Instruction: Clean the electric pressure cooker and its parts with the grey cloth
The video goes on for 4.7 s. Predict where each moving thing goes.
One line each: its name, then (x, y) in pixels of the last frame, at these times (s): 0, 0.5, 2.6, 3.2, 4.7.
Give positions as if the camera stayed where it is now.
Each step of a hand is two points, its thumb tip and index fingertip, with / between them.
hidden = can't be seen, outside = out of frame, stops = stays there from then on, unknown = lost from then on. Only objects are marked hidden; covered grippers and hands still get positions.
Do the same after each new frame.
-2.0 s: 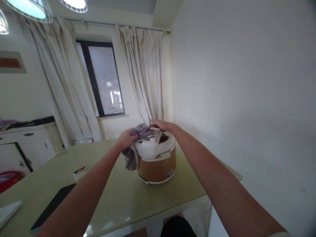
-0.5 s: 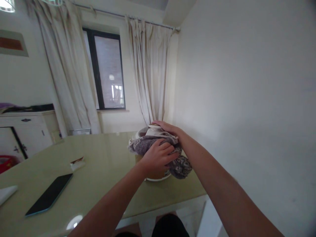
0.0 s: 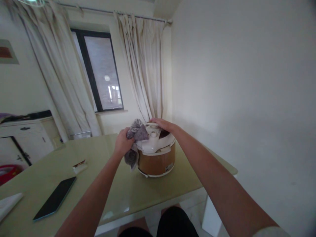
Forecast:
grey patterned cloth: (135, 138) (129, 111) (158, 130) (158, 131) (170, 126)
left hand: (133, 138)/(133, 133) (132, 117)/(129, 110) (173, 140)/(173, 131) (158, 137)/(158, 122) (155, 135)/(156, 129)

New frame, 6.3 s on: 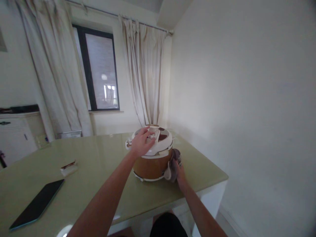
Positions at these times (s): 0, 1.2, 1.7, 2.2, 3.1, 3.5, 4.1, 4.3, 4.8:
grey patterned cloth: hidden (153, 183) (175, 156) (175, 135) (139, 141) (134, 142) (129, 159) (141, 171) (172, 163)
left hand: (154, 137)/(154, 133) (146, 173)/(148, 164) (150, 161)/(154, 152) (151, 150)/(152, 139) (130, 160)/(131, 152) (119, 162)/(132, 153) unknown

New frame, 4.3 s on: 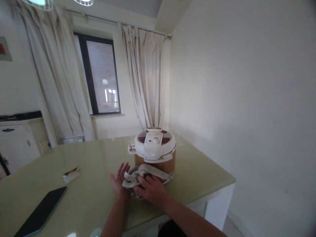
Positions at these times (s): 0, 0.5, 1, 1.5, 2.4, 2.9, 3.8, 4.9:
grey patterned cloth: (144, 176) (176, 167) (153, 181) (171, 179) (152, 185) (175, 168) (174, 139) (170, 150)
brown and white electric pressure cooker: (155, 156) (155, 156) (155, 156) (155, 156) (155, 156) (155, 156) (152, 163) (145, 163)
left hand: (111, 172)/(124, 163) (157, 144)/(158, 136) (160, 143)/(160, 138) (160, 143)/(160, 138) (161, 150)/(160, 138) (160, 150)/(160, 137) unknown
right hand: (137, 187)/(136, 186) (177, 166)/(181, 158) (146, 190)/(141, 178) (172, 173)/(175, 164) (151, 195)/(145, 187) (177, 162)/(180, 154) (171, 133)/(169, 134) (166, 135)/(163, 137)

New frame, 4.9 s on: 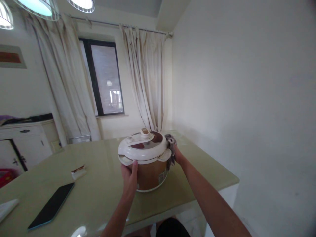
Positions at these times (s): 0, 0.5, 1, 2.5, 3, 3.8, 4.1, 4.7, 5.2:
grey patterned cloth: (171, 149) (138, 186) (137, 191) (144, 172) (171, 152) (132, 135) (131, 136) (149, 133) (160, 146)
brown and white electric pressure cooker: (146, 161) (138, 157) (138, 158) (138, 158) (138, 158) (138, 159) (138, 162) (155, 156) (154, 158)
left hand: (133, 159)/(126, 152) (113, 154)/(121, 150) unknown
right hand: (166, 134)/(164, 136) (137, 188)/(140, 174) (134, 201)/(129, 193) (138, 173)/(141, 160) (171, 142)/(170, 141) (121, 135)/(128, 129) (122, 133)/(130, 128) (149, 127)/(151, 120) (157, 142)/(157, 132)

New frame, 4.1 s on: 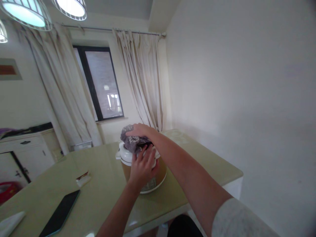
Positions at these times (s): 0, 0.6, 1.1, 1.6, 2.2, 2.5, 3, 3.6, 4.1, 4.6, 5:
grey patterned cloth: (133, 140) (151, 134) (162, 147) (144, 157) (166, 144) (149, 155) (158, 151) (178, 145) (158, 167) (163, 142) (157, 149)
brown and white electric pressure cooker: (143, 164) (158, 157) stops
left hand: (155, 160)/(156, 150) (145, 159)/(141, 145) (140, 162)/(133, 152) unknown
right hand: (125, 137)/(132, 131) (151, 128)/(152, 121) (159, 143)/(159, 132) (143, 171)/(137, 158) (164, 140)/(166, 132) (144, 172)/(141, 158) (157, 144)/(159, 135) (176, 144)/(177, 136) (153, 171)/(159, 158) (164, 135)/(166, 132) (154, 142)/(155, 134)

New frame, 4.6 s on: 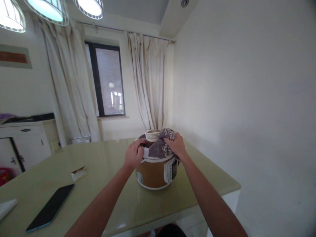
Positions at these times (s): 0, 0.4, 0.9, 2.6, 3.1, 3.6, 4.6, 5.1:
grey patterned cloth: (162, 145) (156, 151) (152, 176) (174, 178) (166, 170) (175, 173) (172, 168) (177, 168)
left hand: (141, 146)/(146, 143) (135, 141)/(143, 141) (134, 143)/(143, 143) stops
right hand: (164, 138)/(167, 135) (154, 144)/(156, 136) (147, 191)/(142, 184) (176, 179)/(178, 166) (165, 174)/(165, 160) (174, 170)/(176, 157) (171, 166)/(172, 154) (175, 164)/(175, 154)

